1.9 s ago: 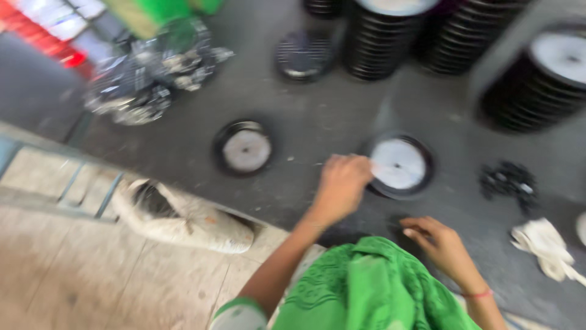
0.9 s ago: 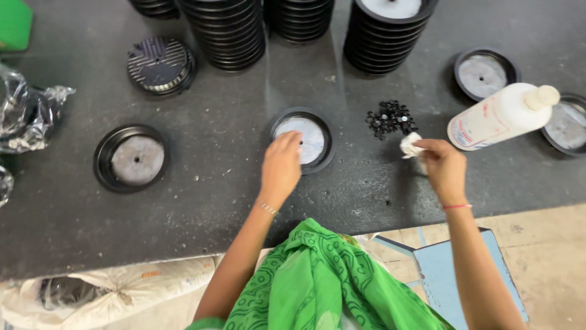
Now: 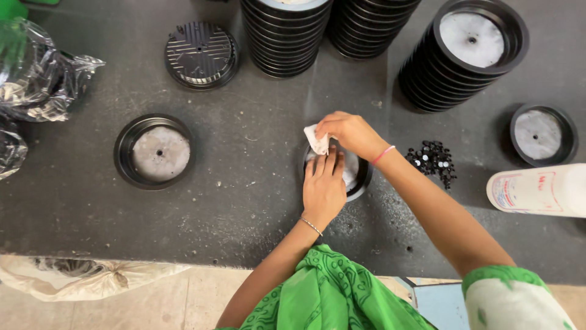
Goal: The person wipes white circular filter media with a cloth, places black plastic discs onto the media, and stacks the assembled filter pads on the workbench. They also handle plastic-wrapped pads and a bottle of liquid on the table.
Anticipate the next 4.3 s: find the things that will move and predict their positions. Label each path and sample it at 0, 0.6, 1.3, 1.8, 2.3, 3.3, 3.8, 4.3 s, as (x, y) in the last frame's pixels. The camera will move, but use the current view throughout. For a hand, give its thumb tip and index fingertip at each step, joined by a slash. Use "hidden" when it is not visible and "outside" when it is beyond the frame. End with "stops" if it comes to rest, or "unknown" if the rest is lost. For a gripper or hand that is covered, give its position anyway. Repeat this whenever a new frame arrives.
black round dish with white insert: (338, 169) (338, 160) (340, 160) (336, 155) (336, 154) (362, 124) stops
black round dish with white insert: (155, 151) (155, 151) (155, 151) (155, 151) (155, 151) (153, 150) (285, 196) (285, 198)
white cloth rag: (317, 138) (350, 212) (299, 151) (299, 184) (309, 192) (344, 206) (321, 198) (289, 164)
left hand: (341, 179)/(340, 153) (346, 171)/(344, 150) (368, 191)/(364, 168) (345, 219)/(344, 202) (308, 145)/(309, 123) (214, 152)/(194, 144) (297, 192)/(282, 172) (305, 199)/(286, 175)
right hand: (337, 135)/(325, 133) (367, 214)/(358, 203) (318, 151)/(306, 148) (315, 186)/(302, 187) (327, 191)/(311, 194) (360, 206)/(347, 201) (340, 204)/(328, 198) (308, 164)/(295, 163)

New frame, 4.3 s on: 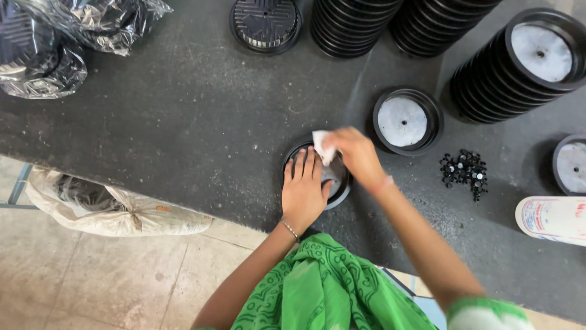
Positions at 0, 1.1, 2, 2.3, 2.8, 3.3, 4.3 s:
black round dish with white insert: (317, 174) (317, 170) (323, 168) (325, 166) (329, 163) (326, 168) (331, 168)
white cloth rag: (323, 146) (332, 138) (275, 167) (275, 150) (274, 175) (316, 126) (315, 218)
left hand: (331, 183)/(317, 156) (353, 195)/(342, 169) (358, 194)/(350, 169) (356, 195)/(351, 170) (361, 194)/(353, 168) (358, 197)/(352, 174) (255, 177)/(258, 166)
right hand: (341, 149)/(329, 146) (341, 141)/(336, 134) (294, 172)/(278, 171) (292, 158)/(279, 155) (294, 182)/(277, 179) (326, 135)/(317, 130) (328, 216)/(315, 216)

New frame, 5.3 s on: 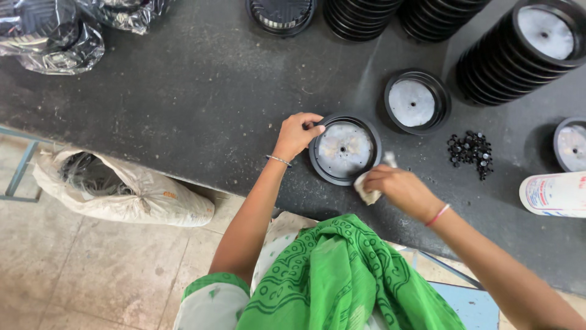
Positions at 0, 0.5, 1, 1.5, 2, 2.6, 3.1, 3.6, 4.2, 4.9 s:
black round dish with white insert: (345, 149) (340, 151) (344, 151) (359, 166) (366, 168) (369, 168) (370, 167) (379, 165) (386, 165) (476, 109)
white cloth rag: (370, 184) (485, 201) (500, 211) stops
left hand: (322, 128)/(321, 119) (281, 136)/(287, 120) (324, 166)/(331, 160) (338, 144)/(338, 142) (339, 143)/(341, 146) (343, 143)/(345, 146) (344, 143)/(345, 145) (361, 157)/(358, 141) (370, 162)/(369, 137) (350, 143)/(347, 107)
right hand: (382, 190)/(367, 190) (496, 211)/(484, 203) (461, 199)/(463, 191) (443, 168)/(452, 167) (389, 172)/(390, 162) (382, 171)/(383, 162) (383, 172)/(383, 161) (390, 169)/(399, 129) (391, 174)/(398, 125) (486, 139)/(493, 121)

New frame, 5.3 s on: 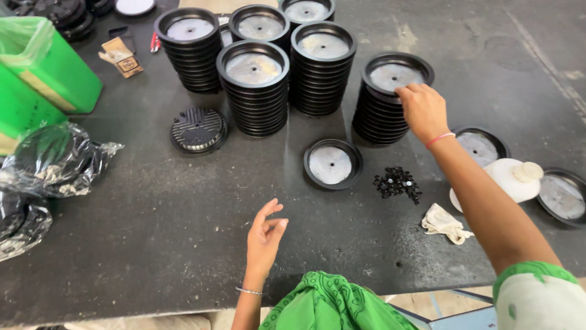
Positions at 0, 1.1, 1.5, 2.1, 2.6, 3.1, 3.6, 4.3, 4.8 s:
black round dish with white insert: (332, 164) (333, 167) (316, 216) (317, 220) (315, 219) (314, 219) (314, 217) (315, 217) (373, 123)
small black plug: hidden hidden hidden (352, 194) (319, 216) (318, 217) (323, 217) hidden hidden
left hand: (285, 223)/(275, 201) (327, 188)/(329, 183) (288, 209)/(289, 205) (282, 213)/(289, 211) (284, 213)/(289, 211) (286, 212)/(291, 211) (300, 222)/(294, 208) (300, 226)/(293, 207) (287, 212)/(272, 189)
right hand: (402, 97)/(396, 92) (391, 176)/(389, 170) (373, 192)/(379, 187) (354, 198)/(358, 192) (324, 221)/(323, 213) (324, 220)/(324, 212) (326, 218)/(316, 181) (328, 215)/(318, 185) (386, 136)/(383, 124)

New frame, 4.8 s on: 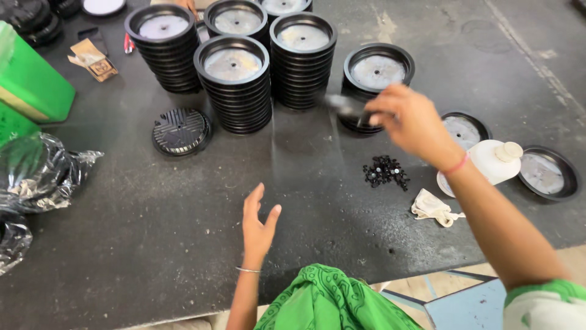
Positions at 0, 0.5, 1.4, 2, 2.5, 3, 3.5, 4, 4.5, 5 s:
black round dish with white insert: (359, 110) (382, 62) (378, 65) (357, 28) (344, 9) stops
black round dish with grey-white insert: (180, 130) (180, 130) (180, 130) (180, 130) (180, 130) (180, 130) (180, 130) (195, 140) (256, 202) (304, 178)
black round dish with grey-white insert: hidden hidden hidden hidden hidden hidden hidden (198, 148) (225, 195) (225, 198)
tall stack of black round dishes: (374, 91) (374, 91) (370, 91) (354, 53) (345, 34) (346, 52) stops
left hand: (279, 207)/(262, 185) (281, 213)/(274, 197) (273, 214)/(269, 201) (273, 219)/(271, 207) (277, 218)/(274, 207) (283, 212)/(279, 202) (193, 149)/(169, 149) (188, 139)/(158, 140) (237, 218)/(218, 202) (232, 230)/(214, 217)
right hand: (372, 123)/(369, 112) (380, 85)/(376, 80) (393, 104)/(382, 110) (375, 61)/(369, 75) (364, 39)/(352, 54) (306, 154)/(299, 155) (303, 180)/(298, 180) (302, 176)/(299, 177) (283, 198)/(281, 196) (317, 201)/(318, 191)

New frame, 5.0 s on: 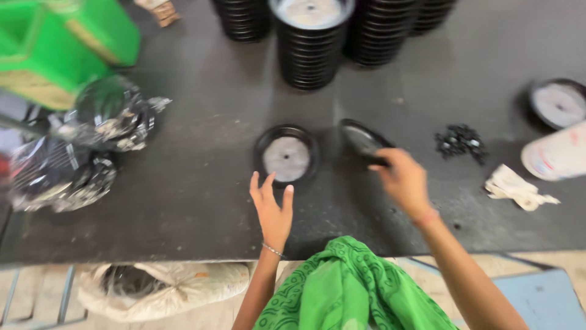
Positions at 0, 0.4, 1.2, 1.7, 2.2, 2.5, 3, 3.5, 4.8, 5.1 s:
black round dish with grey-white insert: (368, 143) (351, 160) (353, 161) (353, 161) (353, 161) (353, 161) (353, 161) (356, 157) (361, 159) (365, 159)
white cloth rag: (516, 188) (516, 188) outside outside (584, 202) outside outside (340, 139) (375, 135) (326, 155)
white plastic bottle: (557, 152) (557, 152) (572, 147) (560, 148) outside (585, 133) (566, 155) stops
left hand: (290, 187)/(273, 173) (296, 192)/(282, 177) (322, 177)/(316, 163) (316, 176)/(311, 162) (284, 184)/(278, 171) (299, 177)/(294, 164) (330, 181)/(327, 171) (392, 181)/(374, 155) (392, 188)/(385, 168) (385, 193)/(387, 175)
right hand: (378, 168)/(381, 158) (375, 199)/(377, 185) outside outside outside outside outside (356, 143)/(339, 137) (384, 135)/(382, 128) (345, 158)/(329, 156)

